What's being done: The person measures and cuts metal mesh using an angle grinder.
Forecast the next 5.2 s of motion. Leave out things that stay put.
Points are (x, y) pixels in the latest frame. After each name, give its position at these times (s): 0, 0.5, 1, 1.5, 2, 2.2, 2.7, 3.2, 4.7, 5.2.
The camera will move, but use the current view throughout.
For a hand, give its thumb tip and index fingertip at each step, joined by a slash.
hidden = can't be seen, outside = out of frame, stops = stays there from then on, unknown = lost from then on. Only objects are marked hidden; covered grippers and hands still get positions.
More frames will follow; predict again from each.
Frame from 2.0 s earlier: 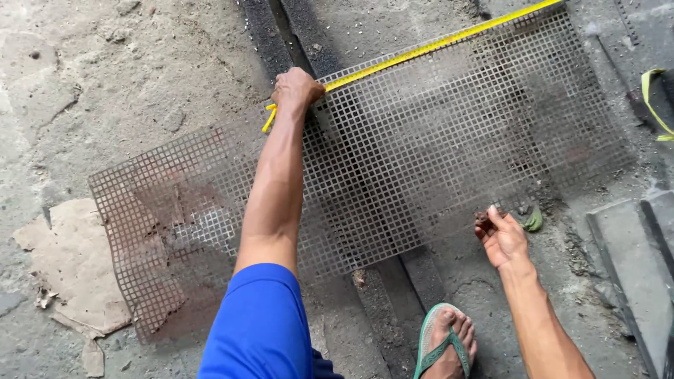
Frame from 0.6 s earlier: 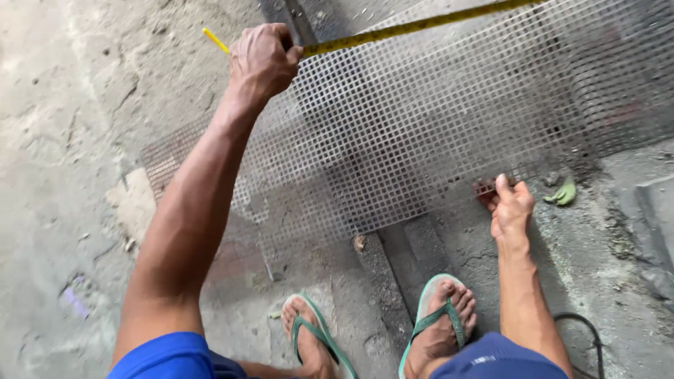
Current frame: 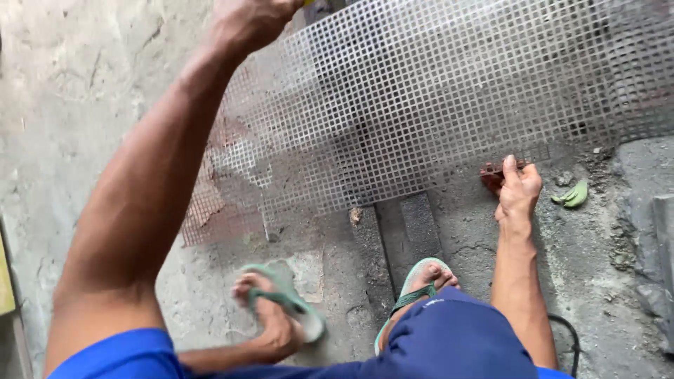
metal mesh sheet: (400, 105) (401, 96) (382, 147) stops
green and yellow tape measure: (300, 3) (315, 27) (327, 46) (316, 74) (310, 92) (308, 95) (312, 86) (321, 93) stops
left hand: (267, 13)/(259, 21) (372, 109)/(384, 113) (344, 43)/(340, 42) (327, 70)/(326, 79) (317, 86)/(315, 96) (316, 87)/(314, 97) (316, 81)/(314, 89) (327, 87)/(325, 90) (328, 89)/(319, 92) (322, 91)/(318, 96)
right hand: (511, 156)/(512, 162) (505, 150)/(505, 156) (494, 210)/(496, 212) outside outside (651, 258)/(673, 252) (467, 212)/(473, 211) (457, 209)/(463, 212) (457, 202)/(469, 208) (460, 200)/(472, 208)

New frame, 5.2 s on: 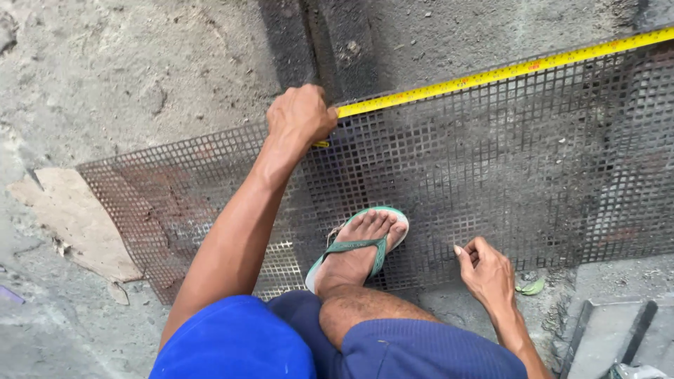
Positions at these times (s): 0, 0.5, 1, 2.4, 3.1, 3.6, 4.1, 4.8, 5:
green and yellow tape measure: (319, 116) (318, 123) (324, 91) (302, 71) (448, 133) (474, 219) (486, 320) (515, 341) (515, 341)
teal angle grinder: (630, 374) hidden hidden hidden hidden (533, 356) (583, 352) (496, 176) (426, 147)
left hand: (325, 112)/(317, 112) (326, 117)/(317, 115) (332, 102)/(325, 101) (328, 85)/(316, 81) (530, 155)/(508, 121) (560, 243)/(532, 246) (497, 348)/(510, 308) (556, 198)/(536, 177) (452, 119)/(449, 124)

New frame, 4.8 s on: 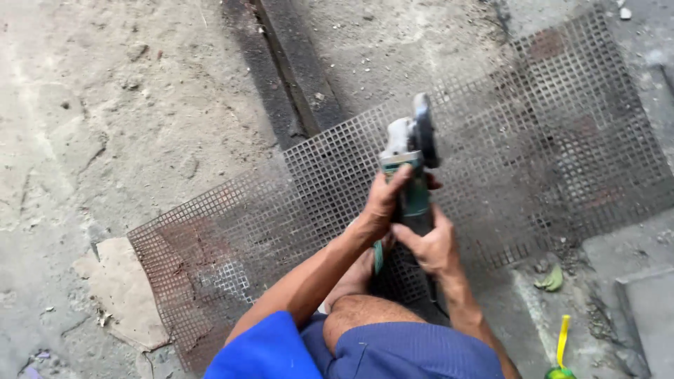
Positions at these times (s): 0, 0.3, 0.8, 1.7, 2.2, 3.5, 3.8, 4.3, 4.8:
teal angle grinder: (411, 177) (347, 167) (335, 164) (334, 149) stops
left hand: (411, 160)/(412, 158) (335, 137)/(345, 145) (319, 137)/(339, 145) (332, 138)/(324, 150) stops
right hand: (392, 229)/(411, 214) (357, 236)/(378, 213) (348, 226)/(366, 206) (334, 186)/(346, 178) (336, 183)/(348, 177) (341, 183)/(351, 179) (340, 181)/(350, 177) (341, 183)/(351, 179) (342, 187)/(350, 181)

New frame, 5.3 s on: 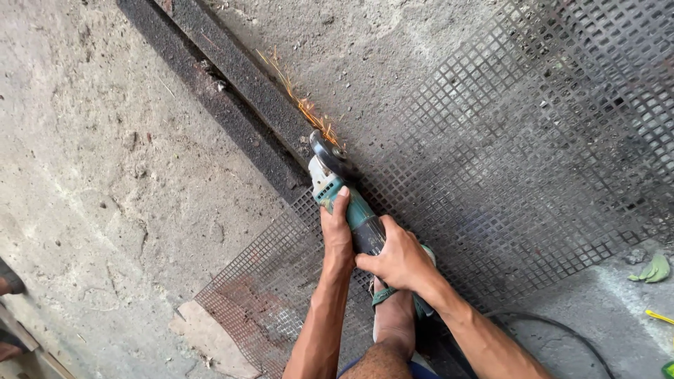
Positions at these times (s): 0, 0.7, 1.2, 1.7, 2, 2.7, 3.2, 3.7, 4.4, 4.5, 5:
teal angle grinder: (351, 204) (350, 208) (351, 211) (345, 207) (343, 208) (354, 214) (357, 218) (361, 220) (356, 214) (349, 209) (301, 157)
left hand: (343, 187)/(338, 195) (342, 192)/(336, 197) (345, 196)/(338, 202) (337, 191)/(333, 198) (335, 191)/(330, 198) (346, 197)/(339, 203) (349, 201)/(342, 206) (354, 203)/(347, 209) (349, 197)/(344, 202) (341, 191)/(337, 196) (298, 147)/(294, 136)
right hand: (359, 263)/(372, 239) (358, 265)/(370, 242) (360, 270)/(371, 247) (352, 265)/(365, 241) (352, 263)/(365, 240) (364, 270)/(375, 247) (366, 274)/(376, 252) (370, 276)/(380, 253) (365, 273)/(376, 249) (356, 269)/(369, 242) (334, 237)/(348, 180)

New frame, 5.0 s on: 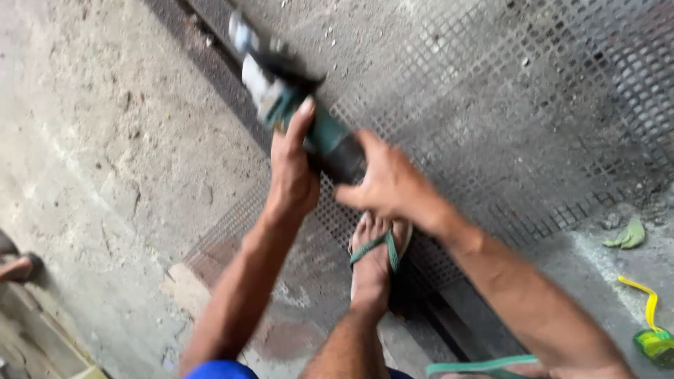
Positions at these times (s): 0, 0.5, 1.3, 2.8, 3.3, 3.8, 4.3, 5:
teal angle grinder: (309, 118) (507, 15) (375, 159) (321, 163) stops
left hand: (306, 106)/(304, 102) outside (395, 151)/(371, 149) (342, 161)/(300, 164) (346, 159)/(302, 155) (344, 159)/(301, 154) (344, 161)/(302, 154) (339, 157)/(299, 152)
right hand: (335, 195)/(352, 146) (499, 111)/(516, 39) (380, 224)/(388, 190) (336, 218)/(347, 194) stops

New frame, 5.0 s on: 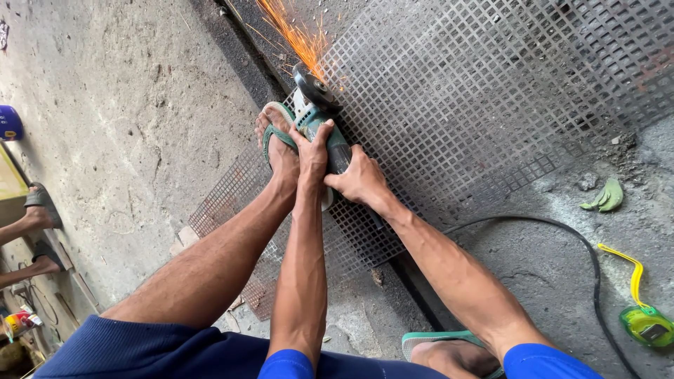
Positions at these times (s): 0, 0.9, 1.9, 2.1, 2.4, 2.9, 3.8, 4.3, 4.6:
teal angle grinder: (322, 125) (323, 126) (327, 130) (329, 131) (331, 132) (332, 138) (334, 143) (335, 148) (335, 149)
left hand: (335, 121)/(300, 120) (337, 119)/(300, 121) (302, 114)/(280, 115) (308, 114)/(277, 116) (322, 119)/(290, 121) (316, 123)/(281, 114) (344, 143)/(295, 126) (340, 152)/(281, 116) (348, 143)/(307, 141)
right hand: (330, 181)/(347, 163) (330, 179)/(346, 162) (333, 184)/(350, 168) (334, 186)/(351, 170) (334, 186)/(351, 171) (339, 192)/(354, 177) (338, 197)/(354, 183) (340, 202)/(356, 188) (339, 203)/(355, 190)

